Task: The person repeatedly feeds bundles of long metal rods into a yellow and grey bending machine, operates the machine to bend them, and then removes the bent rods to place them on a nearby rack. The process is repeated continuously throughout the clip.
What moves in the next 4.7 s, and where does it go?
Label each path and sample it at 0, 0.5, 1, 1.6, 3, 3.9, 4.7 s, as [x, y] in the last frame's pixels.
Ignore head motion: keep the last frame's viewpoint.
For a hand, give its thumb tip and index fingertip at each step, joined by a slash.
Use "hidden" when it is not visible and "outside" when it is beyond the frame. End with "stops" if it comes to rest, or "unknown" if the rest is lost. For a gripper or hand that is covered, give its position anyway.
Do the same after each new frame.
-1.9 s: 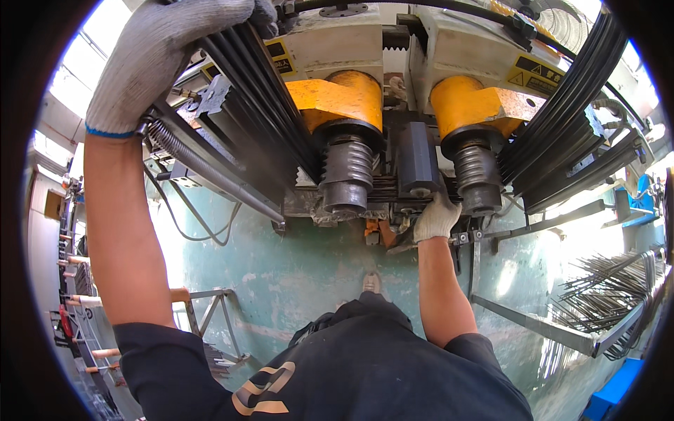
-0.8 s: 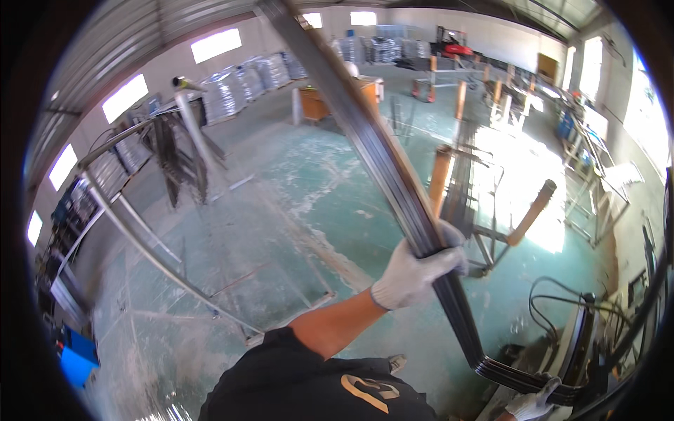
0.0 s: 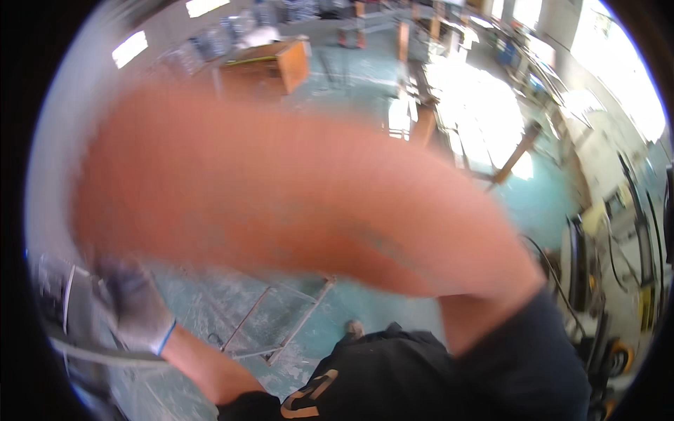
bundle of dark metal rods: hidden hidden [443, 142] [450, 141] [567, 326] [573, 348] [578, 342]
left hand: [108, 302]/[104, 269] [343, 217]/[341, 216] [430, 178]/[426, 181] [444, 176]/[441, 178] [608, 237]/[610, 244] [604, 272]/[605, 279] [606, 247]/[607, 255]
right hand: [154, 126]/[146, 91] [435, 207]/[441, 204] [444, 183]/[451, 188] [463, 185]/[464, 196] [559, 406]/[561, 406] [577, 408]/[577, 404] [573, 408]/[574, 402]

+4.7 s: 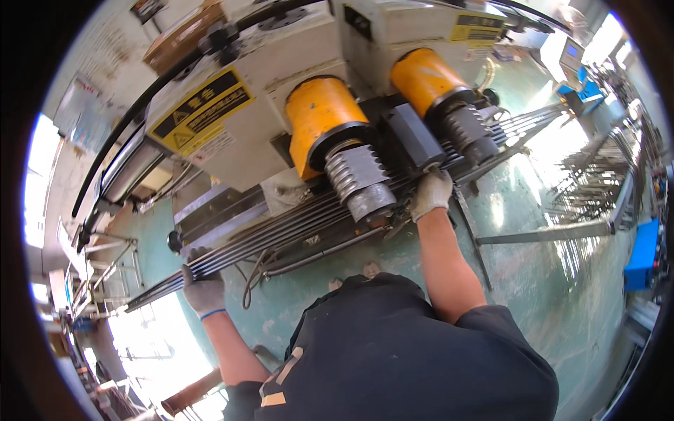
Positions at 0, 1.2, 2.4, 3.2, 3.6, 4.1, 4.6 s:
bundle of dark metal rods: [329, 214] [253, 244] [323, 227] [341, 214] [342, 196] [379, 169] [386, 172]
left hand: [185, 265]/[192, 255] [152, 300]/[153, 291] [161, 322]/[169, 309] [232, 281]/[243, 270] [211, 291]/[226, 274] [165, 277]/[175, 255] [76, 207]/[82, 192]
right hand: [432, 159]/[421, 158] [433, 223]/[433, 218] [398, 244]/[399, 247] [415, 239]/[416, 243] [439, 204]/[439, 194] [439, 150]/[427, 148] [432, 138]/[429, 132]

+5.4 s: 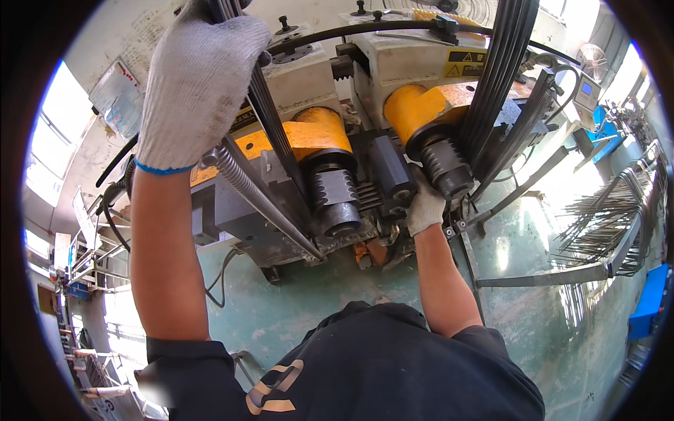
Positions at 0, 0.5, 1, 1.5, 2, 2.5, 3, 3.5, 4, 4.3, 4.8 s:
bundle of dark metal rods: [368, 196] [366, 196] [366, 196] [366, 197] [365, 204] [365, 207] [392, 203] [375, 299] outside hidden hidden
left hand: [258, 26]/[246, 17] [250, 34]/[239, 35] outside outside [227, 18]/[227, 34] [255, 10]/[236, 48] [233, 52]/[238, 49] outside unknown
right hand: [413, 168]/[417, 161] [413, 168]/[415, 162] [412, 166]/[416, 160] [411, 169]/[414, 160] [406, 181]/[408, 174] [408, 185]/[405, 174] [411, 184]/[400, 179] [403, 234]/[400, 218] [275, 412]/[262, 407] unknown

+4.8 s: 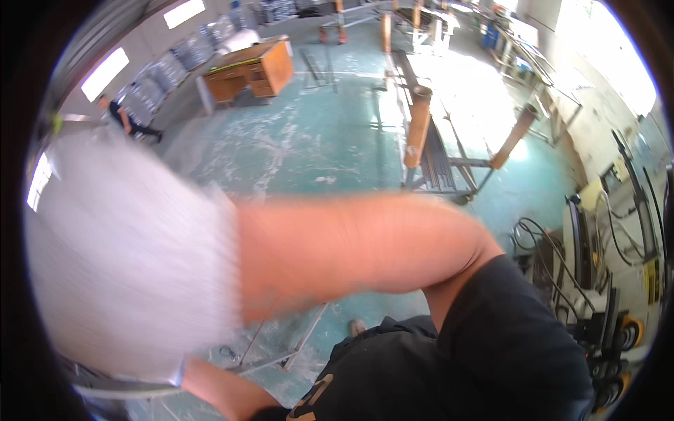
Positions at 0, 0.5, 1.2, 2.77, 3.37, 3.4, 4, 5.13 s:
bundle of dark metal rods: hidden hidden [454, 138] [584, 268] [612, 311] [611, 312] [604, 342] [602, 339]
left hand: [112, 329]/[107, 294] [374, 157]/[370, 160] [443, 87]/[440, 83] [578, 160]/[579, 162] [613, 192]/[615, 196] [613, 196]/[615, 201] [617, 253]/[615, 259] [618, 271]/[616, 278]
right hand: [138, 270]/[113, 238] [458, 202]/[464, 201] [458, 186]/[459, 189] [552, 395]/[555, 406] [581, 399]/[582, 399] [582, 400]/[583, 400] [587, 399]/[587, 396] [569, 404]/[564, 402]

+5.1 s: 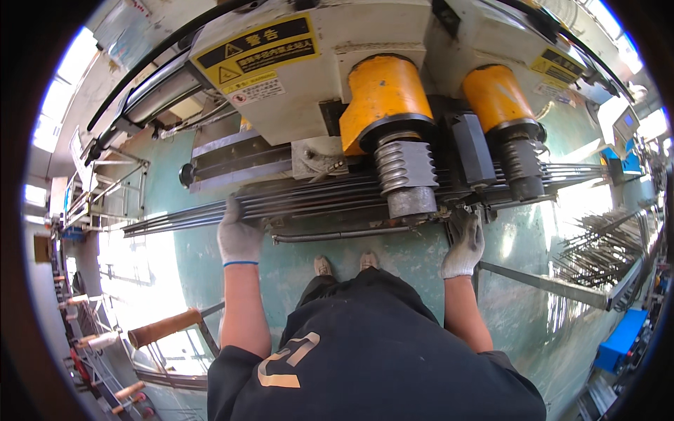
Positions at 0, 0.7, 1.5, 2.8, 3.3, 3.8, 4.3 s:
bundle of dark metal rods: [358, 194] [278, 194] [292, 195] [370, 185] [432, 174] [432, 174] [457, 183]
left hand: [226, 199]/[240, 190] [149, 222]/[154, 213] [127, 234]/[130, 222] [250, 227]/[267, 220] [185, 231]/[205, 211] [151, 206]/[171, 183] [72, 102]/[84, 80]
right hand: [476, 217]/[466, 209] [437, 249]/[428, 255] [422, 279]/[419, 283] [444, 237]/[442, 236] [485, 186]/[476, 175] [484, 173]/[475, 163] [485, 155]/[486, 148]

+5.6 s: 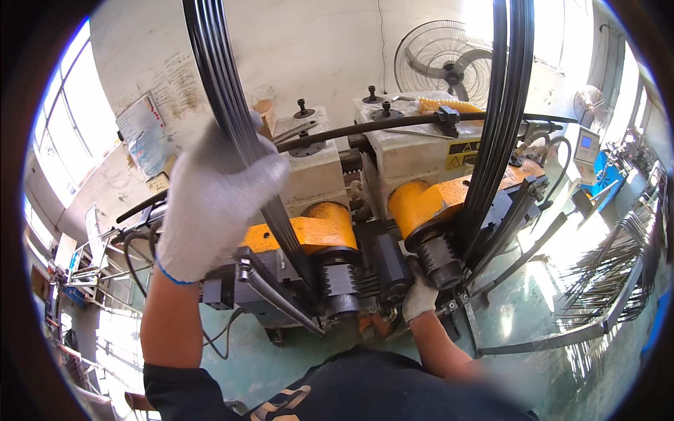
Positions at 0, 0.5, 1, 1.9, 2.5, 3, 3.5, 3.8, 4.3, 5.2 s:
bundle of dark metal rods: [368, 284] [366, 285] [371, 289] [376, 296] [371, 295] [367, 408] outside hidden hidden hidden
left hand: [274, 161]/[260, 138] [261, 98]/[239, 88] [237, 99]/[227, 88] [235, 124]/[229, 123] [237, 128]/[226, 127] unknown
right hand: [411, 262]/[412, 256] [409, 266]/[413, 256] [409, 263]/[410, 256] [408, 268]/[408, 260] [405, 269]/[403, 261] [410, 317]/[406, 300] outside unknown

